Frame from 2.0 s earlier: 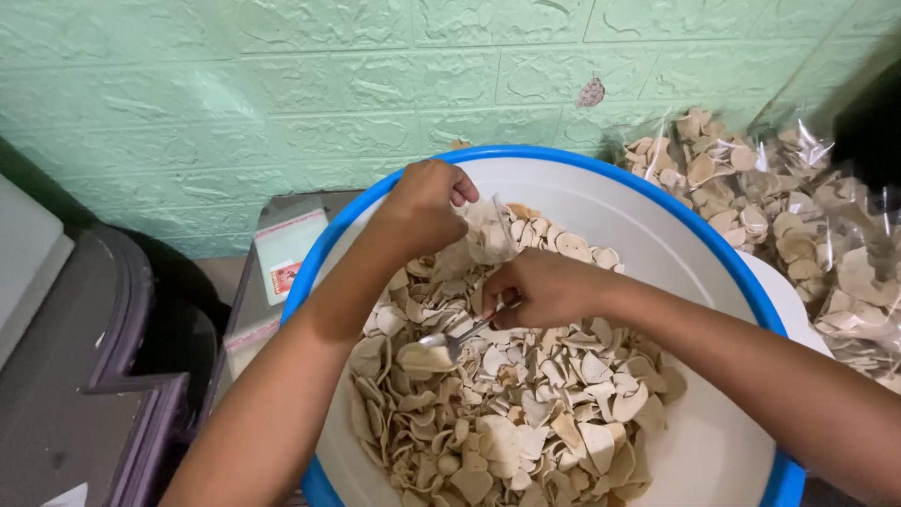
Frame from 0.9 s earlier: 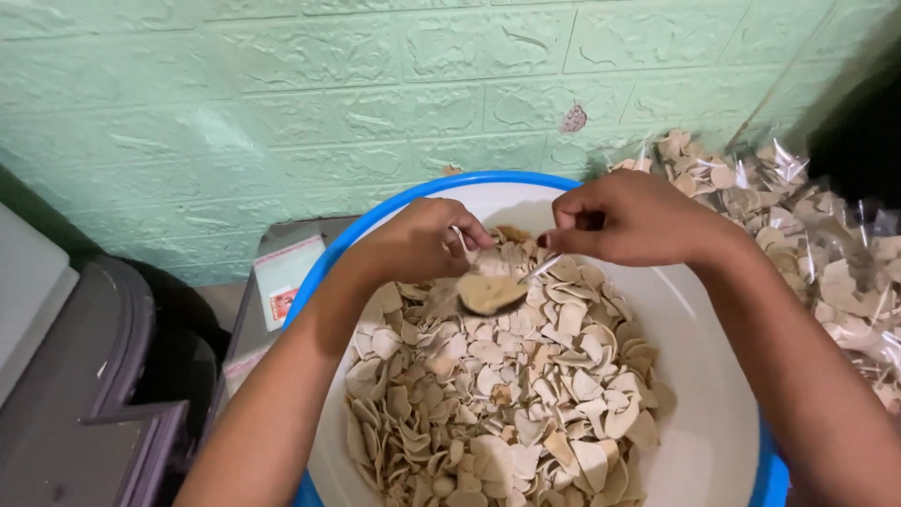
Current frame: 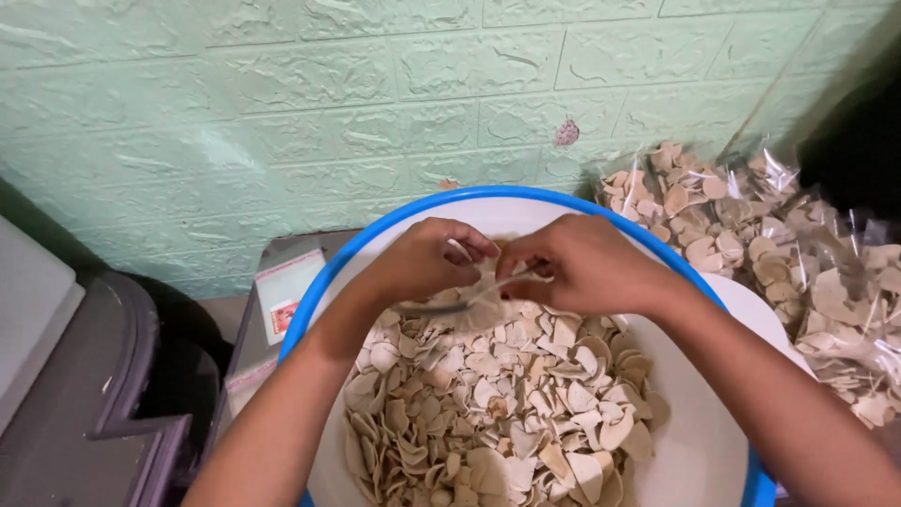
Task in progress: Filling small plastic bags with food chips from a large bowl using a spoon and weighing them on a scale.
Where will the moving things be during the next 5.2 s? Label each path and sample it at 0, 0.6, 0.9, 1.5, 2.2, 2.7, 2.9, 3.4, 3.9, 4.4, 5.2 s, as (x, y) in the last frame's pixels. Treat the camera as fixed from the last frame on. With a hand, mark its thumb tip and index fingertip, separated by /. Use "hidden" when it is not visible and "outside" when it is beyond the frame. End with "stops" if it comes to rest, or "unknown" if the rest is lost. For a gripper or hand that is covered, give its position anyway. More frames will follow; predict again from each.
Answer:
metal spoon: (476, 300) (523, 204) (543, 174) (543, 144) (533, 306) (521, 289) (510, 292) (517, 293) (510, 302) (569, 196) (537, 190)
clear plastic bag of chips: (483, 293) (502, 273) (505, 263) (492, 248) (477, 229) (474, 226) (475, 226) (471, 225) (458, 217) (485, 240) (483, 238)
left hand: (476, 279)/(489, 255) (503, 320)/(528, 252) (506, 311)/(521, 251) (512, 282)/(513, 235) (496, 259)/(483, 211) (496, 253)/(481, 211) (496, 254)/(481, 214) (492, 252)/(475, 212) (473, 252)/(456, 200) (502, 289)/(485, 205) (502, 276)/(492, 211)
right hand: (506, 293)/(504, 280) (525, 222)/(520, 219) (543, 205)/(539, 187) (581, 169)/(571, 177) (567, 298)/(569, 300) (556, 296)/(551, 293) (537, 304)/(531, 300) (529, 297)/(532, 303) (536, 289)/(542, 292) (635, 179)/(633, 200) (606, 166)/(604, 172)

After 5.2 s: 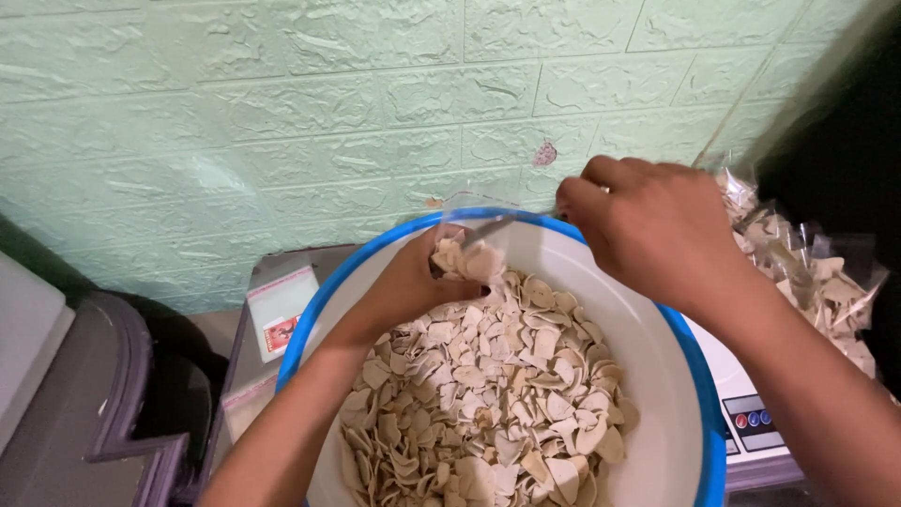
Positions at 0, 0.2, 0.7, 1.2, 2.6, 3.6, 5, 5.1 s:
metal spoon: (518, 217) (522, 217) (524, 206) (572, 192) (727, 261) (751, 290) (543, 183) (528, 188)
clear plastic bag of chips: (469, 253) (469, 253) (469, 249) (510, 259) (688, 329) (688, 329) (475, 255) (468, 250)
left hand: (487, 296)/(477, 232) (494, 293)/(498, 232) (496, 300)/(483, 239) (499, 306)/(487, 235) (438, 284)/(447, 251) (441, 285)/(452, 255) (498, 294)/(491, 237) (494, 289)/(487, 238)
right hand: (580, 197)/(579, 201) (592, 200)/(579, 200) (506, 283)/(518, 240) (551, 227)/(544, 220) (728, 279)/(718, 289) (756, 292)/(747, 299) (521, 225)/(516, 230) (532, 215)/(514, 223)

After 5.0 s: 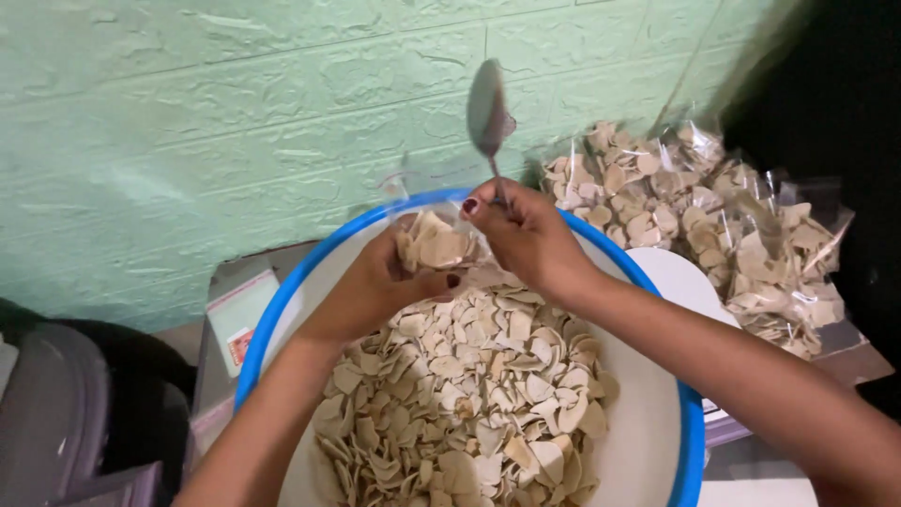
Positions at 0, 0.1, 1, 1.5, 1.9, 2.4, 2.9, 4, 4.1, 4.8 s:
metal spoon: (493, 158) (478, 164) (562, 302) (557, 342) (550, 393) (563, 245) (513, 179) (544, 263) (537, 264) (548, 306)
clear plastic bag of chips: (436, 239) (428, 234) (428, 238) (434, 245) (432, 247) (446, 262) (458, 269) (434, 243) stops
left hand: (457, 283)/(447, 221) (453, 277)/(443, 222) (439, 280)/(421, 236) (442, 288)/(428, 246) (443, 290)/(431, 246) (443, 308)/(444, 264) (451, 312)/(453, 263) (450, 285)/(437, 230) (454, 288)/(440, 232) (454, 293)/(439, 238)
right hand: (474, 206)/(470, 211) (485, 193)/(468, 203) (584, 277)/(591, 291) (569, 345)/(571, 350) (562, 375)/(560, 382) (605, 219)/(579, 226) (581, 138)/(580, 158) (569, 244)/(568, 252) (559, 244)/(561, 256) (563, 288)/(562, 291)

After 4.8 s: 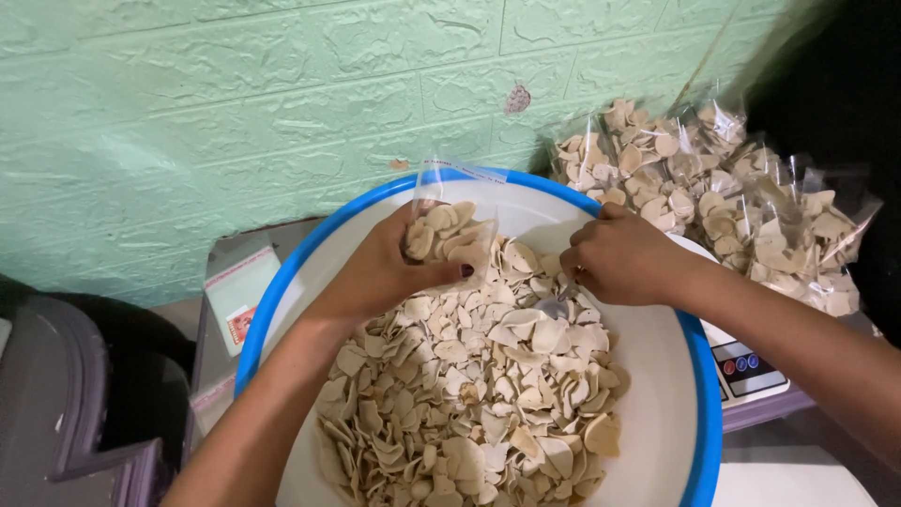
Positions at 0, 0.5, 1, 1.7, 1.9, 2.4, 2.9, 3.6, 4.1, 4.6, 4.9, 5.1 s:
metal spoon: (563, 293) (557, 321) (553, 310) (470, 357) (485, 361) (501, 340) (535, 176) (505, 185) (493, 175) (480, 214) (617, 151) (781, 132)
clear plastic bag of chips: (450, 228) (452, 230) (449, 233) (447, 230) (447, 231) (444, 231) (451, 237) (449, 226) (445, 220) (470, 227) (611, 190) (751, 190)
left hand: (472, 279)/(455, 220) (469, 281)/(454, 225) (467, 283)/(455, 225) (468, 274)/(449, 220) (463, 273)/(448, 219) (462, 276)/(447, 219) (468, 280)/(453, 226) (473, 270)/(460, 214) (473, 266)/(456, 212) (476, 283)/(460, 226) (448, 283)/(446, 221) (431, 267)/(437, 225)
right hand: (579, 275)/(578, 278) (569, 309)/(565, 313) (579, 289)/(570, 292) (492, 334)/(493, 337) (500, 342)/(499, 345) (522, 323)/(513, 324) (581, 159)/(568, 167) (556, 173)/(542, 171) (499, 244)/(515, 207) (512, 222)/(504, 213) (665, 157)/(644, 145) (805, 134)/(798, 129)

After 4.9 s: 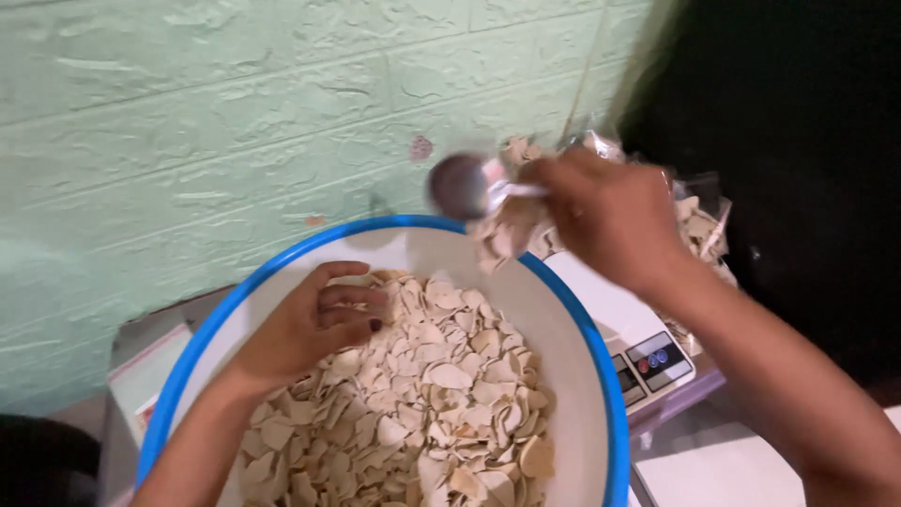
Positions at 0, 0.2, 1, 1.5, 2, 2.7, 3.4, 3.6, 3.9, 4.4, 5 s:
metal spoon: (504, 190) (631, 160) (592, 243) (615, 231) (600, 221) (579, 239) (597, 234) (622, 190) (666, 221) (651, 224) (627, 161)
clear plastic bag of chips: (504, 225) (617, 211) (594, 280) (592, 279) (592, 279) (585, 279) (596, 256) (619, 232) (638, 189) (624, 224) (642, 175)
left hand: (372, 332)/(366, 271) (355, 319)/(358, 275) (357, 337)/(367, 298) (356, 345)/(367, 305) (355, 345)/(367, 309) (356, 345)/(367, 307) (357, 345)/(366, 310) (363, 340)/(369, 309) (364, 340)/(369, 306) (359, 345)/(366, 310) (348, 351)/(353, 320)
right hand: (546, 190)/(525, 182) (649, 160)/(641, 157) (608, 259)/(600, 248) (634, 247)/(625, 235) (618, 236)/(611, 240) (584, 245)/(583, 239) (613, 236)/(607, 237) (631, 206)/(624, 201) (648, 198)/(643, 200) (649, 232)/(645, 242) (671, 168)/(648, 146)

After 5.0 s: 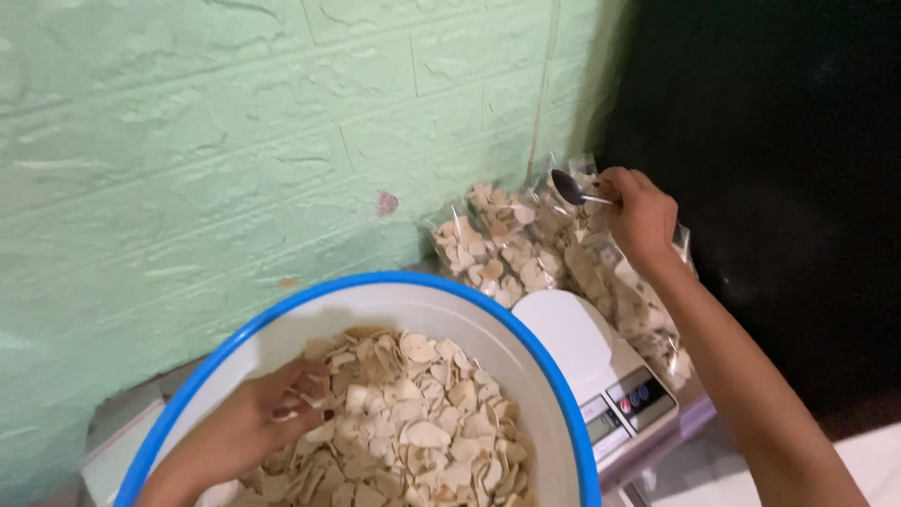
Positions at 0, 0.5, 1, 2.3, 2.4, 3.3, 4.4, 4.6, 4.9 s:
metal spoon: (587, 197) (524, 187) (525, 171) (342, 426) (342, 425) (351, 383) (384, 343) (376, 337) (369, 333)
clear plastic bag of chips: (597, 211) (541, 191) (540, 205) stops
empty clear plastic bag: hidden hidden hidden outside outside outside (329, 334) (326, 342) (326, 350)
left hand: (320, 414)/(326, 380) (323, 415)/(333, 381) (322, 403)/(320, 355) outside outside outside (322, 395)/(328, 356) (318, 390)/(317, 339) (306, 385)/(316, 339)
right hand: (630, 200)/(604, 181) (546, 184)/(542, 177) (541, 166)/(543, 148) (327, 393)/(309, 361) (328, 393)/(311, 362) (343, 349)/(329, 331) (359, 319)/(374, 332) (364, 314)/(377, 322) (361, 317)/(371, 322)

